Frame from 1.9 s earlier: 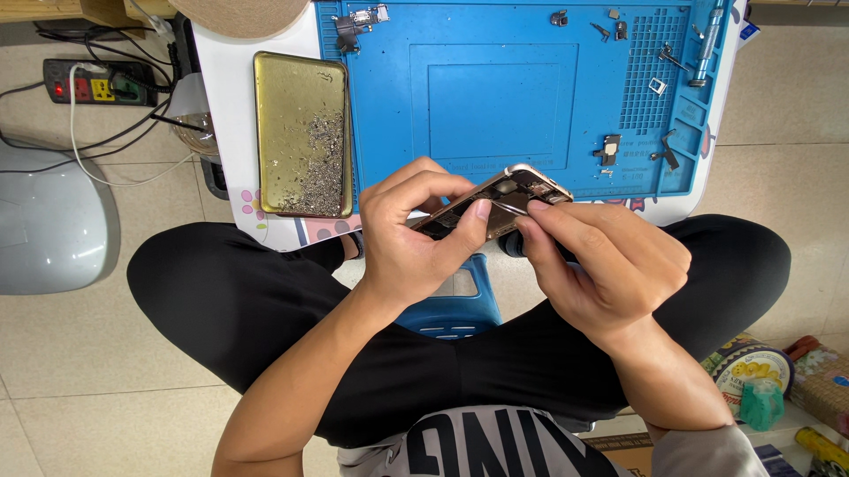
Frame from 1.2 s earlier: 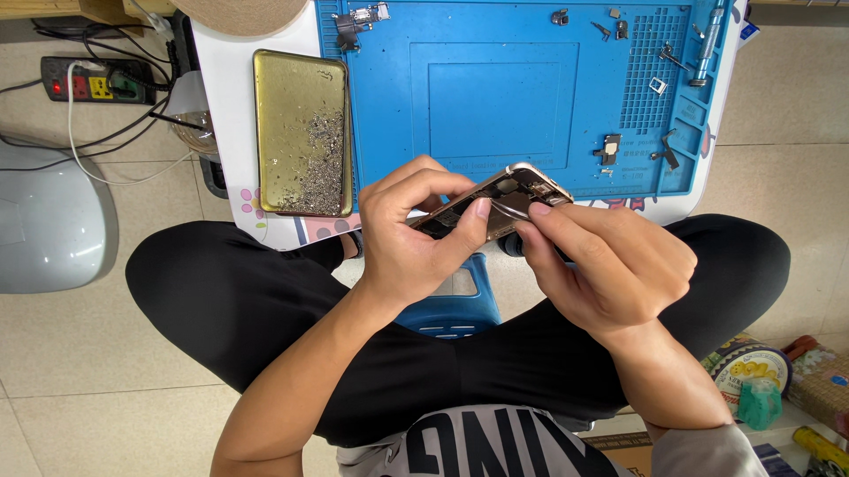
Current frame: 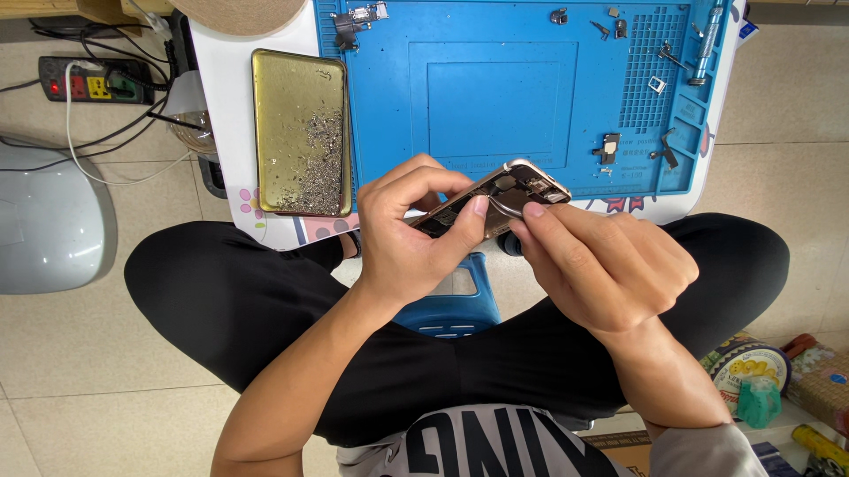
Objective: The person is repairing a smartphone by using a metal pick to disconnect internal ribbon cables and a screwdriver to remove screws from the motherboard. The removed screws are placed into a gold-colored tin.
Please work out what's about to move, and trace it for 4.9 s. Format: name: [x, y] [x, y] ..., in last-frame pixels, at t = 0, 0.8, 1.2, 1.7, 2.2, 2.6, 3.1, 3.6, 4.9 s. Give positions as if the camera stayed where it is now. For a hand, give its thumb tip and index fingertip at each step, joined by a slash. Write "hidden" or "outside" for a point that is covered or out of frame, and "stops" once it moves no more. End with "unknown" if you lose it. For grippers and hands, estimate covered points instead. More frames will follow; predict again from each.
curved metal tweezers: [517, 213] [526, 209] [527, 204] [527, 208] [522, 213] [522, 211] [524, 209] [521, 211] [590, 208]
right hand: [525, 217]/[529, 207] [533, 208]/[536, 206] [533, 200]/[537, 203] [532, 206]/[538, 203] [525, 213]/[534, 206] [531, 213]/[534, 209] [532, 204]/[534, 204] [527, 210]/[533, 209] [528, 216]/[547, 181]

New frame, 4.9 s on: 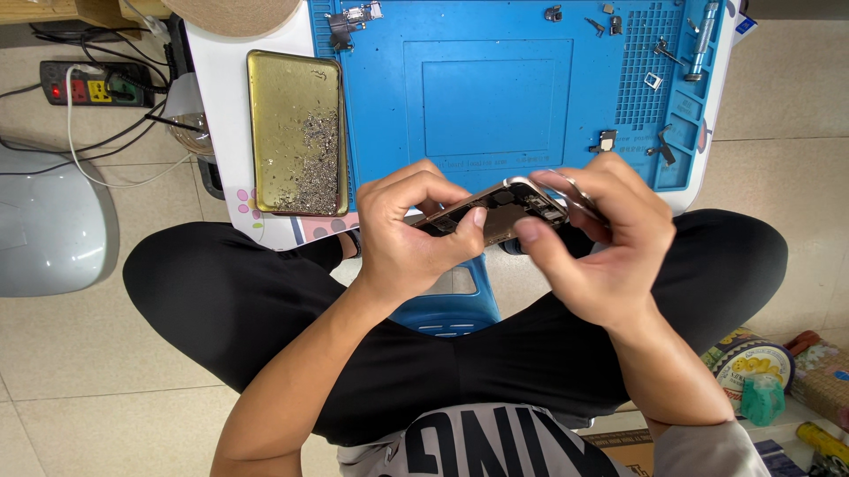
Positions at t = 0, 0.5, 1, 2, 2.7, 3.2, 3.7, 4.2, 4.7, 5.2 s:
opened smartphone: [492, 213] [500, 223] [498, 222] [498, 221] [496, 213] [497, 212] [501, 214] [498, 205] [438, 104] [425, 108]
curved metal tweezers: [584, 204] [568, 201] [568, 200] [569, 204] [560, 204] [559, 211] [560, 179] [573, 157] [543, 163] [523, 179]
left hand: [481, 207]/[469, 209] [491, 218]/[484, 214] [491, 218]/[484, 213] [488, 216]/[487, 209] [487, 210]/[487, 203] [487, 208]/[488, 202] [488, 198]/[484, 199] [478, 193]/[477, 155] [469, 158]/[453, 135] [478, 158]/[444, 145]
right hand: [523, 213]/[541, 178] [516, 216]/[540, 202] [516, 215]/[542, 202] [511, 214]/[548, 204] [511, 205]/[541, 191] [509, 207]/[534, 192] [524, 192]/[525, 185] [543, 158]/[539, 165] [499, 159]/[506, 155] [478, 171]/[476, 181]

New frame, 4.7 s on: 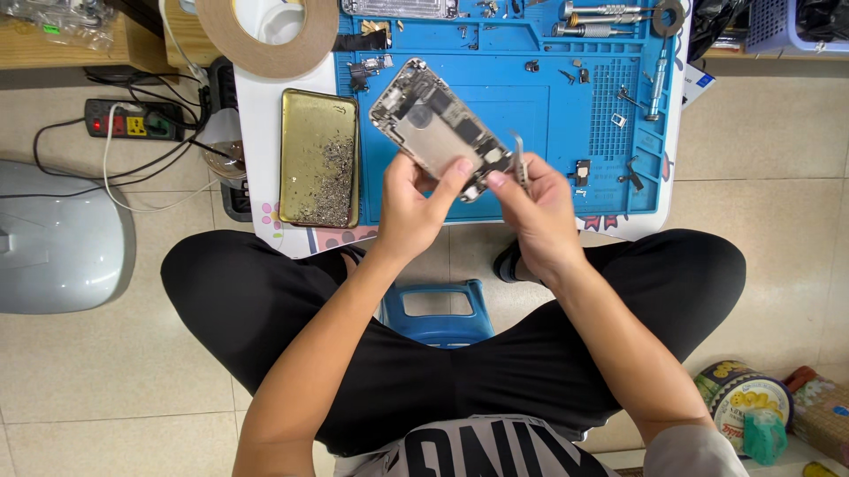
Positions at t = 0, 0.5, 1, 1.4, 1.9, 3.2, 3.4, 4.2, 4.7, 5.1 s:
opened smartphone: [439, 129] [431, 133] [462, 119] [490, 90] [465, 104] [452, 121] [461, 132] [482, 170] [478, 173] [473, 181]
curved metal tweezers: [521, 170] [508, 185] [736, 66] [717, 77] [704, 84] [672, 87] stops
light blue precision screwdriver: [658, 83] [658, 83] [658, 83] [658, 83] [658, 83] [703, 45] [681, 54] [539, 127] [533, 128] [529, 136]
left hand: [464, 171]/[451, 154] [470, 169]/[443, 159] [495, 177]/[467, 134] [496, 131]/[485, 101] [469, 134]/[462, 127] [455, 109]/[432, 157] [467, 118]/[439, 164] [468, 128]/[454, 174] [463, 132]/[451, 176] [456, 140]/[445, 179]
right hand: [488, 172]/[494, 171] [471, 182]/[469, 191] [710, 90]/[669, 82] [769, 65]/[745, 75] [689, 89]/[682, 88] [710, 70]/[698, 77] [684, 54]/[667, 53] [503, 127]/[512, 150] [498, 129]/[512, 153] [496, 136]/[510, 159]

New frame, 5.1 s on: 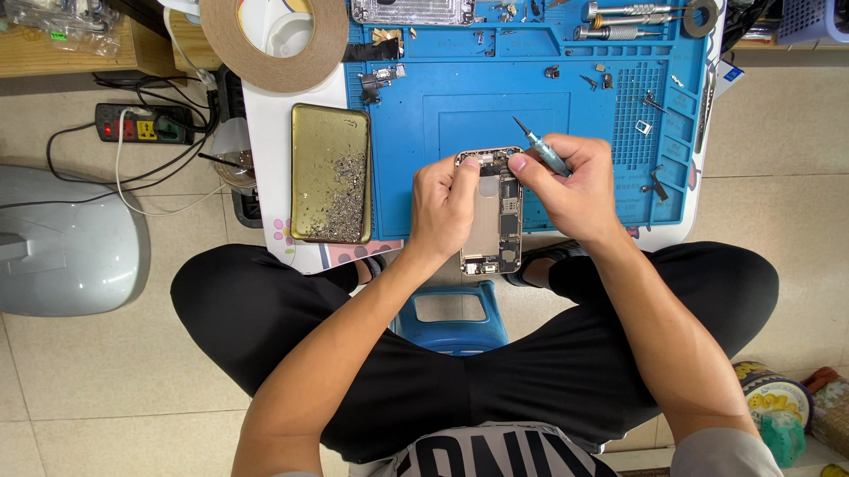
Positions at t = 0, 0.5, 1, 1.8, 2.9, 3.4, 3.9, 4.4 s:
opened smartphone: [490, 211] [485, 190] [472, 179] stops
light blue precision screwdriver: [548, 155] [538, 143] [571, 97] [502, 99] [533, 125] [605, 118] [580, 143] [576, 144]
left hand: [471, 162]/[460, 202] [480, 170]/[460, 120] [475, 155]/[455, 121] [470, 164]/[450, 128] [479, 121]/[480, 103] [501, 150]/[493, 144] [504, 156]/[500, 151] [506, 161]/[500, 156]
right hand: [513, 155]/[527, 180] [517, 144]/[531, 172] [557, 94]/[560, 83] [509, 103]/[505, 88] [552, 123]/[538, 114] [659, 100]/[623, 105] [626, 131]/[600, 132] [618, 129]/[591, 135]

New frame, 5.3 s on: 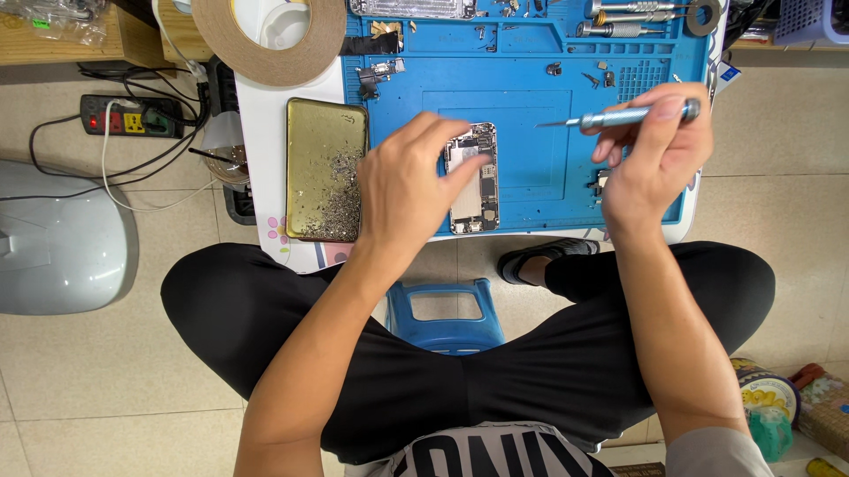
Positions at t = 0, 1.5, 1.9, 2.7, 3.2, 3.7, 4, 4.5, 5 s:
light blue precision screwdriver: [620, 117] [500, 123] [494, 128] [531, 113] [536, 114] [540, 115] [540, 116] [538, 119] [501, 120]
left hand: [493, 160]/[468, 128] [467, 192]/[460, 145] [469, 197]/[458, 148] [466, 137]/[468, 138] [467, 136]/[468, 138] [464, 139]/[468, 137] [467, 140]/[471, 137] [472, 143]/[470, 137] [455, 159]/[436, 143]
right hand: [671, 100]/[639, 109] [503, 114]/[507, 115] [498, 122]/[503, 120] [567, 91]/[549, 101] [571, 93]/[551, 101] [574, 91]/[553, 102] [575, 92]/[554, 102] [571, 94]/[553, 106] [515, 107]/[516, 111]

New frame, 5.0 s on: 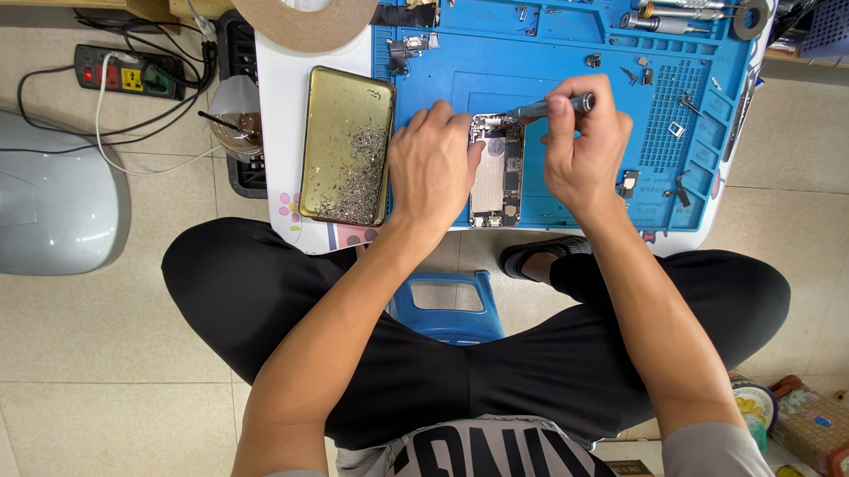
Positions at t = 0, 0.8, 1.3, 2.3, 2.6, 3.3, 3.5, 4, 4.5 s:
opened smartphone: [496, 171] [517, 173] [514, 174] stops
light blue precision screwdriver: [541, 109] [550, 109] [536, 112] [539, 116] [530, 113] hidden hidden hidden [519, 125]
left hand: [482, 146]/[463, 128] [516, 180]/[500, 129] stops
right hand: [560, 96]/[557, 101] [564, 95]/[561, 100] [544, 101]/[546, 103] [529, 113]/[537, 109] [521, 118]/[531, 96] [499, 120]/[518, 88] [514, 119]/[540, 116] [516, 113]/[568, 116] [512, 133]/[527, 109]

